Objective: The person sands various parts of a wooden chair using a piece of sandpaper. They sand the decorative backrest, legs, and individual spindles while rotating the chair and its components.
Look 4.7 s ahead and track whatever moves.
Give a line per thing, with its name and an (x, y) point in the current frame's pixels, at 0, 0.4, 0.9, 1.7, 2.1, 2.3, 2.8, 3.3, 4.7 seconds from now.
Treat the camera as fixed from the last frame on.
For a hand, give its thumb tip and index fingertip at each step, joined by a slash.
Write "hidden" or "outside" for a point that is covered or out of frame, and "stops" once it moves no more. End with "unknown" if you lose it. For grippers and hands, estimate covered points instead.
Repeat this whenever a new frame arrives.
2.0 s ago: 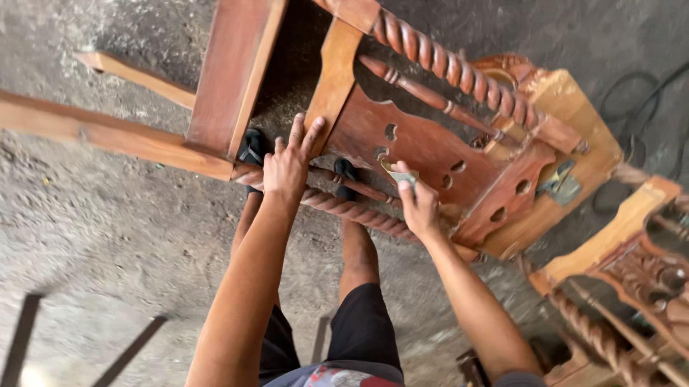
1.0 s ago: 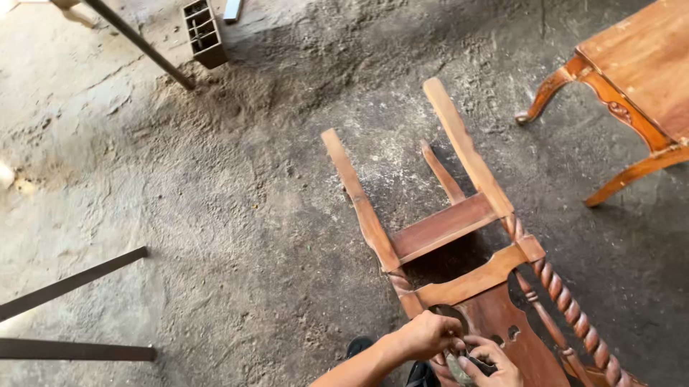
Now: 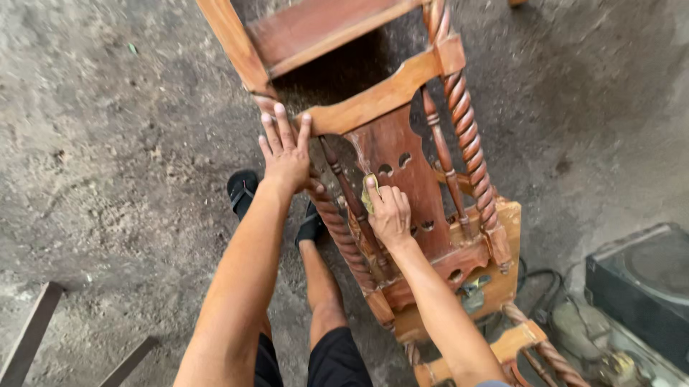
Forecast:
wooden chair with cut-out backrest: (371, 113) (369, 111) (373, 119) (369, 120) (372, 125) (373, 119) (371, 121) (378, 120) (373, 130)
folded piece of sandpaper: (369, 193) (372, 198) (360, 177) (365, 187) (367, 193) (358, 163) (366, 190) (365, 153) (349, 182)
left hand: (320, 193)/(303, 115) (318, 187)/(304, 113) (315, 178)/(306, 112) (308, 169)/(299, 110) (317, 183)/(303, 113) (319, 185)/(305, 114) (316, 176)/(304, 111) (312, 169)/(305, 106) (304, 156)/(307, 115)
right hand: (373, 198)/(369, 174) (370, 200)/(370, 188) (364, 179)/(359, 163) (373, 191)/(362, 170) (370, 191)/(364, 171) (369, 178)/(359, 154) (367, 192)/(365, 173) (371, 167)/(365, 146) (356, 176)/(344, 158)

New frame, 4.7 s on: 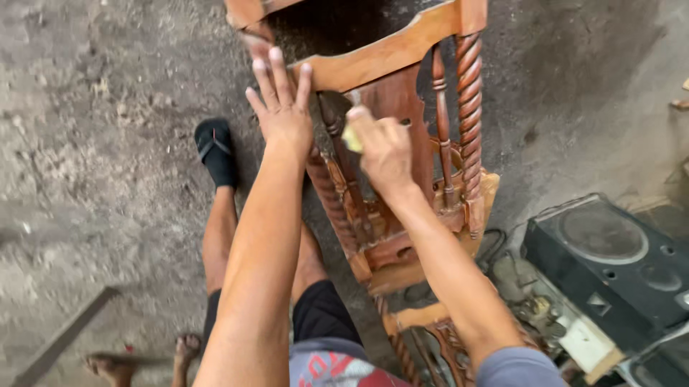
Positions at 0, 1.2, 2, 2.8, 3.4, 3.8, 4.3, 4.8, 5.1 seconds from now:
wooden chair with cut-out backrest: (382, 73) (375, 46) (381, 53) (382, 54) (379, 65) (381, 64) (381, 63) (381, 65) (384, 58)
folded piece of sandpaper: (352, 134) (353, 115) (364, 130) (358, 127) (363, 151) (371, 166) (355, 138) (360, 158) (359, 147)
left hand: (296, 95)/(304, 44) (302, 119)/(301, 40) (297, 111)/(300, 41) (303, 118)/(302, 43) (296, 107)/(303, 36) (305, 120)/(302, 43) (313, 133)/(303, 43) stops
right hand: (360, 128)/(350, 106) (364, 123)/(360, 99) (369, 139)/(362, 111) (358, 127)/(361, 106) (366, 150)/(363, 130) (381, 169)/(366, 143) (359, 141)/(366, 124) (368, 152)/(370, 128) (369, 148)/(371, 123)

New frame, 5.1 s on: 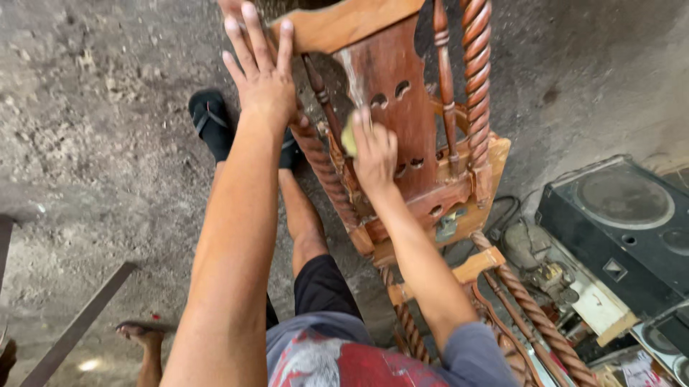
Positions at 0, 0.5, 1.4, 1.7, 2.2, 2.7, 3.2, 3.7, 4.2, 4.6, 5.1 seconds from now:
wooden chair with cut-out backrest: (374, 38) (373, 27) (371, 19) (379, 32) (375, 28) (380, 28) (396, 1) (399, 26) (392, 16) (400, 10) (399, 10)
folded piece of sandpaper: (351, 135) (344, 113) (352, 54) (423, 44) (383, 90) (420, 55) (338, 98) (367, 74) (410, 35) (410, 36) (421, 31)
left hand: (306, 123)/(285, 27) (301, 117)/(283, 23) (304, 117)/(286, 27) (309, 118)/(288, 22) (310, 120)/(287, 20) (308, 125)/(285, 32) (319, 74)/(317, 44) (355, 55)/(355, 34) (308, 43)/(362, 2) (321, 39)/outside (314, 40)/outside
right hand: (362, 136)/(361, 110) (355, 119)/(350, 95) (361, 59)/(367, 32) (403, 44)/(406, 17) (373, 88)/(385, 58) (386, 50)/(409, 27) (354, 98)/(337, 105) (366, 66)/(363, 78) (402, 33)/(395, 58) (423, 17)/(411, 40) (415, 23)/(404, 46)

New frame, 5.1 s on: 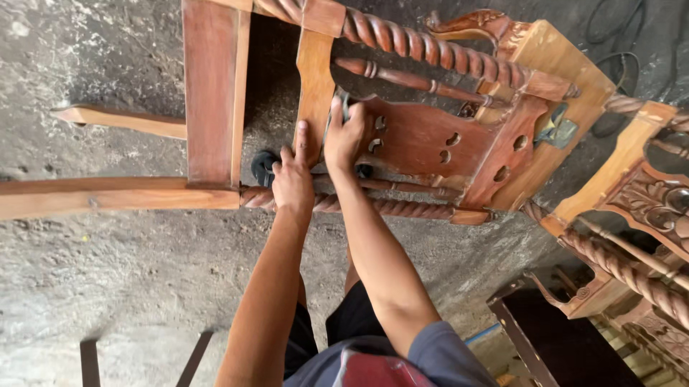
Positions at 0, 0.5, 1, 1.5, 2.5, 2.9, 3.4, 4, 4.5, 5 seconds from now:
wooden chair with cut-out backrest: (320, 113) (317, 118) (323, 130) (314, 122) (313, 133) (274, 122) (268, 137) (65, 266) hidden outside
folded piece of sandpaper: (344, 105) (345, 103) (367, 133) (463, 147) (461, 323) (440, 344) (482, 351) (527, 368) outside outside
left hand: (299, 184)/(297, 133) (298, 186)/(295, 136) (299, 193)/(296, 139) (305, 195)/(297, 137) (496, 240)/(509, 223) (482, 227)/(481, 218) (507, 275)/(508, 271) outside unknown
right hand: (335, 109)/(345, 125) (334, 96)/(344, 110) (356, 118)/(366, 131) (461, 145)/(467, 150) (464, 323)/(459, 316) (458, 324)/(452, 319) (490, 336)/(481, 330) (538, 361)/(527, 347) outside outside

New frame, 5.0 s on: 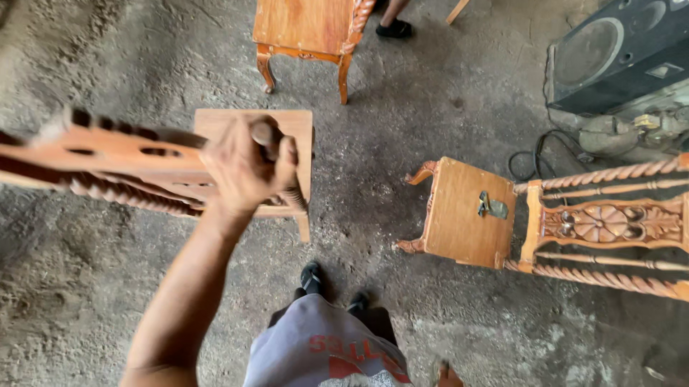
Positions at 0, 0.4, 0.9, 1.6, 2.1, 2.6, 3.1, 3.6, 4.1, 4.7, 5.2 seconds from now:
wooden chair with cut-out backrest: (221, 177) (265, 186) (278, 181) (278, 181) (278, 181) (278, 181) (278, 181) (271, 191) stops
folded piece of sandpaper: (444, 367) (469, 372) (452, 377) (311, 328) (272, 299) (277, 272) (264, 249) (259, 221) (228, 184) (243, 217) (240, 203)
left hand: (288, 133)/(266, 124) (406, 169)/(381, 154) (420, 286)/(424, 256) (280, 333)/(276, 330) (244, 287)/(251, 274) (252, 276)/(255, 266) (224, 240)/(223, 231) (213, 207)/(216, 162) (218, 203)/(225, 168) (220, 191)/(224, 159) (219, 196)/(225, 162)
right hand: (441, 339)/(441, 342) (464, 356)/(465, 357) (459, 367)/(459, 355) (317, 335)/(319, 321) (284, 306)/(290, 297) (269, 272)/(275, 258) (270, 243)/(275, 234) (255, 200)/(260, 195) (238, 175)/(232, 158) (256, 204)/(247, 182) (248, 199)/(243, 180)

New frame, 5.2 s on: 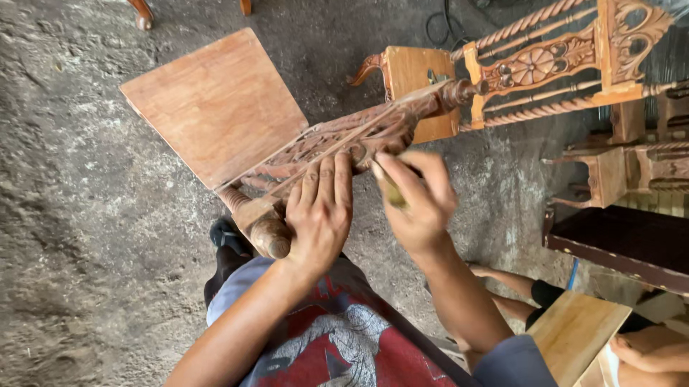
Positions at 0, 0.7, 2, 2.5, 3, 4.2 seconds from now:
folded piece of sandpaper: (389, 187) (400, 206) (366, 197) (380, 209) (362, 185) (384, 196)
left hand: (338, 189)/(337, 153) (340, 190)/(339, 154) (334, 202)/(332, 160) (336, 205)/(331, 164) (338, 206)/(333, 165) (331, 203)/(334, 163)
right hand: (384, 180)/(390, 165) (385, 191)/(387, 180) (366, 183)/(372, 167) (386, 203)/(379, 181) (365, 179)/(368, 159) (381, 179)/(384, 162)

